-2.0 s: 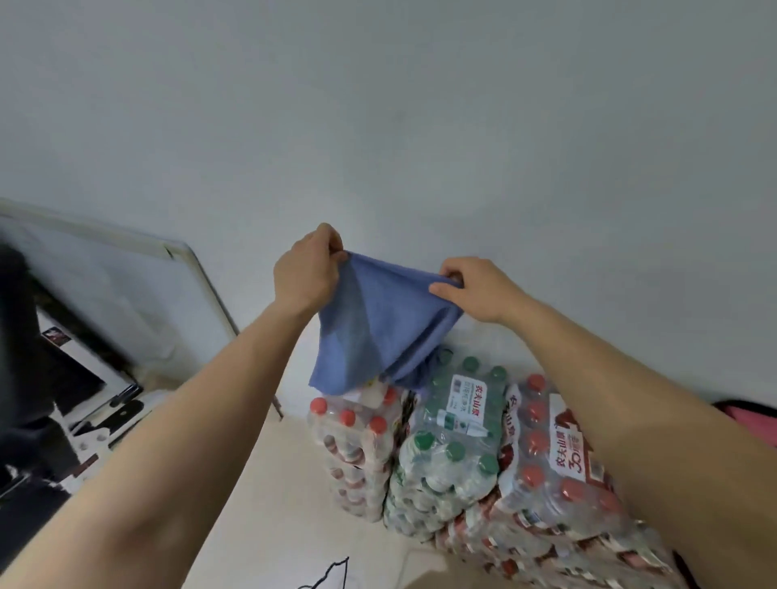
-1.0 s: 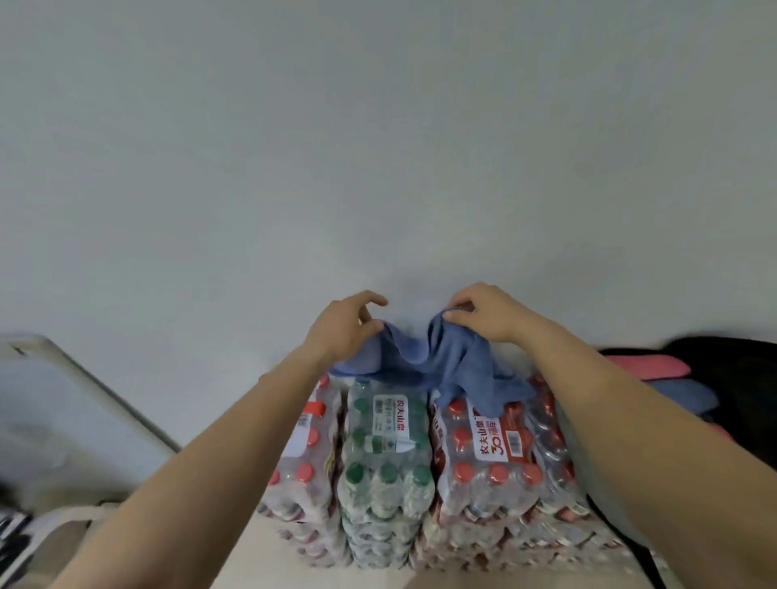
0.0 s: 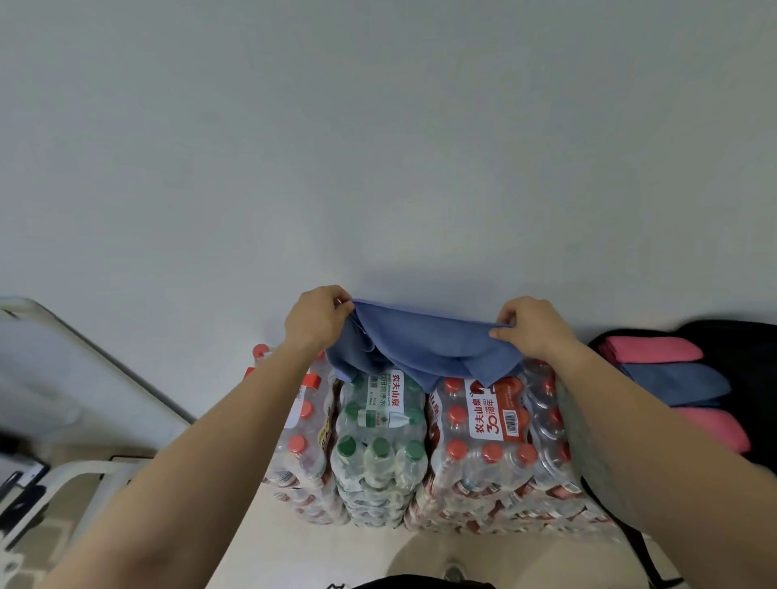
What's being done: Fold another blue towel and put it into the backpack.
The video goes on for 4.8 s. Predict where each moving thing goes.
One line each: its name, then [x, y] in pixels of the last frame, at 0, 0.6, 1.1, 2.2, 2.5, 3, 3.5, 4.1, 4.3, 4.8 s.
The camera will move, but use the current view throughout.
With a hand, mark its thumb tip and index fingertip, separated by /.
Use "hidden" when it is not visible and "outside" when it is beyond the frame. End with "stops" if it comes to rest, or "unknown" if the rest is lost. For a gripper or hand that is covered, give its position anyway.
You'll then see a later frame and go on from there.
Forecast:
blue towel: [419, 344] [391, 354] [408, 401] [393, 414] [375, 414] [358, 383] [360, 386] [362, 364] [365, 321] [385, 290]
left hand: [348, 299]/[350, 303] [364, 361]/[365, 349] [364, 381]/[359, 367] [321, 399]/[341, 389] [292, 387]/[304, 377] [265, 337]/[281, 326] [251, 336]/[267, 327] [253, 303]/[265, 292] [239, 264]/[258, 241] [261, 248]/[277, 254]
right hand: [494, 333]/[502, 330] [425, 376]/[400, 383] [370, 384]/[375, 387] [359, 389]/[349, 375] [361, 366]/[352, 365] [416, 314]/[402, 311] [445, 334]/[433, 335] [445, 318]/[455, 315] [459, 262]/[462, 244] [480, 237]/[476, 238]

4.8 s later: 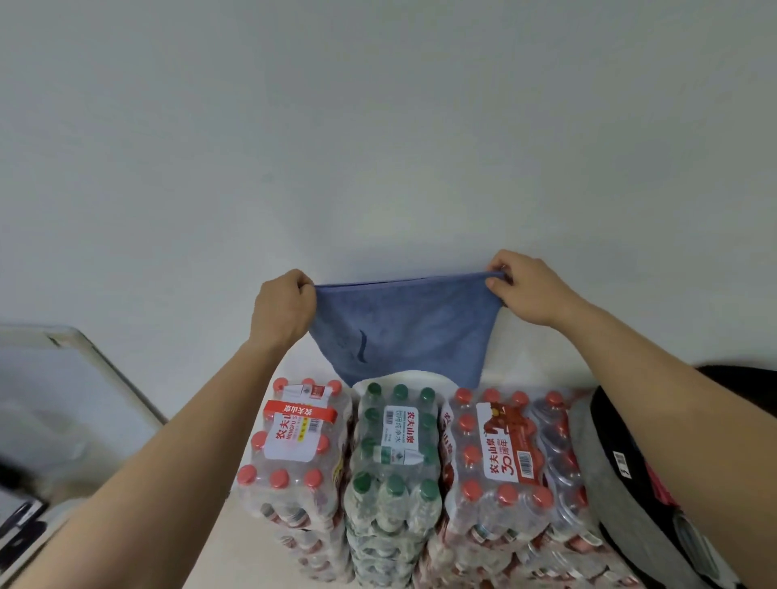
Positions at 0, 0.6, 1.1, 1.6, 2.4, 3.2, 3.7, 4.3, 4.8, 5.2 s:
blue towel: [407, 325] [434, 339] [438, 444] [433, 435] [433, 426] [429, 421] [428, 437] [451, 450] [460, 457] [437, 449]
left hand: [298, 286]/[311, 291] [333, 293]/[347, 287] [353, 430]/[356, 443] [356, 394]/[366, 391] [360, 385]/[363, 383] [373, 390]/[359, 384] [371, 417]/[356, 402] [479, 413]/[502, 385] [491, 424]/[482, 401] [394, 429]/[377, 415]
right hand: [493, 280]/[490, 281] [534, 294]/[528, 297] [528, 447]/[535, 457] [501, 404]/[499, 405] [502, 390]/[505, 396] [485, 407]/[496, 390] [468, 435]/[478, 403] [496, 430]/[506, 435] [525, 448]/[532, 439] [463, 443]/[459, 410]

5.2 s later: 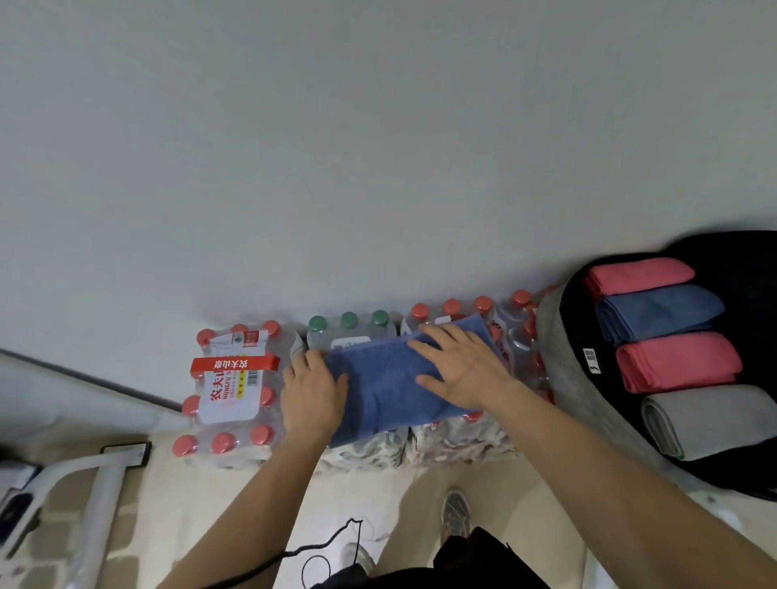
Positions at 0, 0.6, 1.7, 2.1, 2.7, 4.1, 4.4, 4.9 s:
blue towel: [391, 383] [401, 382] [436, 361] [433, 350] [418, 358] [447, 356] [446, 370] [445, 372]
left hand: [341, 370]/[319, 357] [348, 390]/[321, 402] [426, 324]/[419, 322] [447, 356]/[459, 354] [403, 364]/[390, 359] [410, 342]/[411, 327] [403, 373]/[411, 357] [436, 378]/[415, 357]
right hand: [418, 374]/[412, 336] [420, 400]/[413, 343] [466, 369]/[467, 339] [483, 353]/[476, 333] [426, 365]/[431, 322] [479, 338]/[474, 327] [486, 369]/[480, 359] [462, 372]/[473, 371]

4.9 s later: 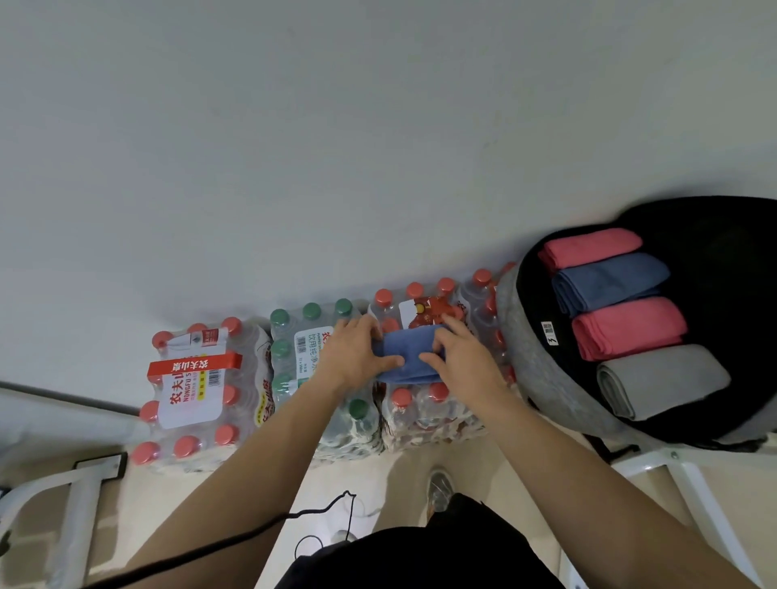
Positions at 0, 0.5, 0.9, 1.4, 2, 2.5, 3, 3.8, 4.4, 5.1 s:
blue towel: [409, 355] [412, 349] [424, 339] [425, 335] [424, 345] [542, 336] [577, 326] [571, 326] [568, 323] [578, 339]
left hand: [400, 361]/[378, 342] [416, 354]/[399, 327] [413, 338]/[409, 312] [417, 338]/[410, 311] [411, 340]/[412, 310] [519, 322]/[498, 301] [548, 298]/[545, 275] [535, 344]/[542, 344] [560, 321]/[556, 306] [575, 321]/[555, 289]
right hand: [425, 354]/[437, 351] [434, 353]/[431, 327] [435, 344]/[430, 313] [429, 341]/[432, 314] [429, 349]/[426, 307] [547, 347]/[560, 324] [587, 342]/[599, 335] [561, 334]/[556, 297] [547, 340]/[555, 302] [605, 327]/[600, 297]

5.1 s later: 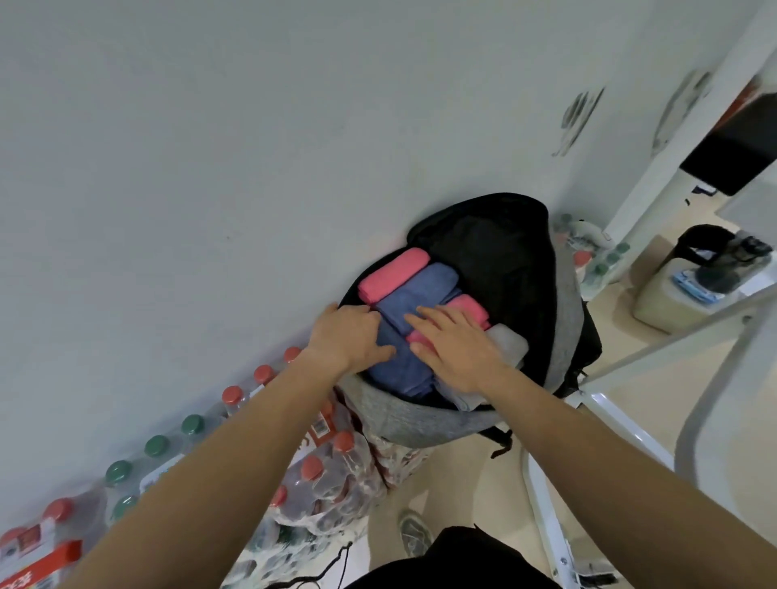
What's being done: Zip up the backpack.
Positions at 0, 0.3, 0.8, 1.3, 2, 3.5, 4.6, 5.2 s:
gray and black backpack: [467, 318] [467, 318] [459, 328] [455, 329] [448, 311] [449, 323] [452, 326] [457, 325]
left hand: [395, 348]/[375, 323] [428, 296]/[420, 281] [451, 259]/[475, 215] [356, 383]/[367, 372] [504, 391]/[500, 354] [549, 428]/[550, 419] [551, 427]/[538, 423] [519, 402]/[519, 412]
right hand: [414, 345]/[410, 316] [542, 294]/[582, 264] [510, 347]/[490, 326] [426, 408]/[426, 380] [538, 421]/[536, 413] [556, 424]/[552, 426] [554, 403]/[536, 390] [561, 401]/[541, 387]

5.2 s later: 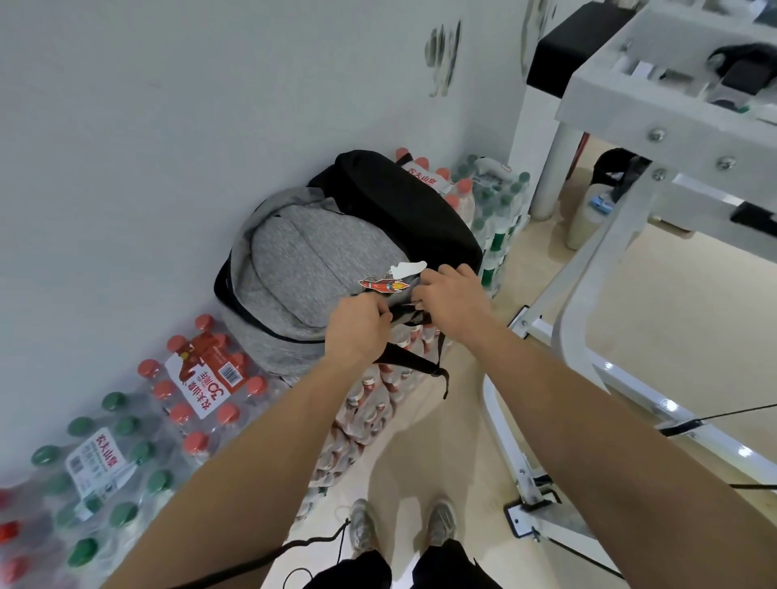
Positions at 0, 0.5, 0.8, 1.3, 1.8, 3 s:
gray and black backpack: [340, 261] [345, 265] [341, 261] [326, 257] [315, 259] [311, 271]
left hand: [385, 310]/[388, 319] [284, 326]/[289, 337] [290, 325]/[294, 330] [215, 282]/[219, 284] [194, 239]/[200, 242] [221, 274]/[220, 275]
right hand: [430, 305]/[413, 297] [398, 313]/[397, 302] [310, 328]/[318, 318] [257, 307]/[278, 297] [258, 315]/[266, 321] [249, 200]/[263, 205]

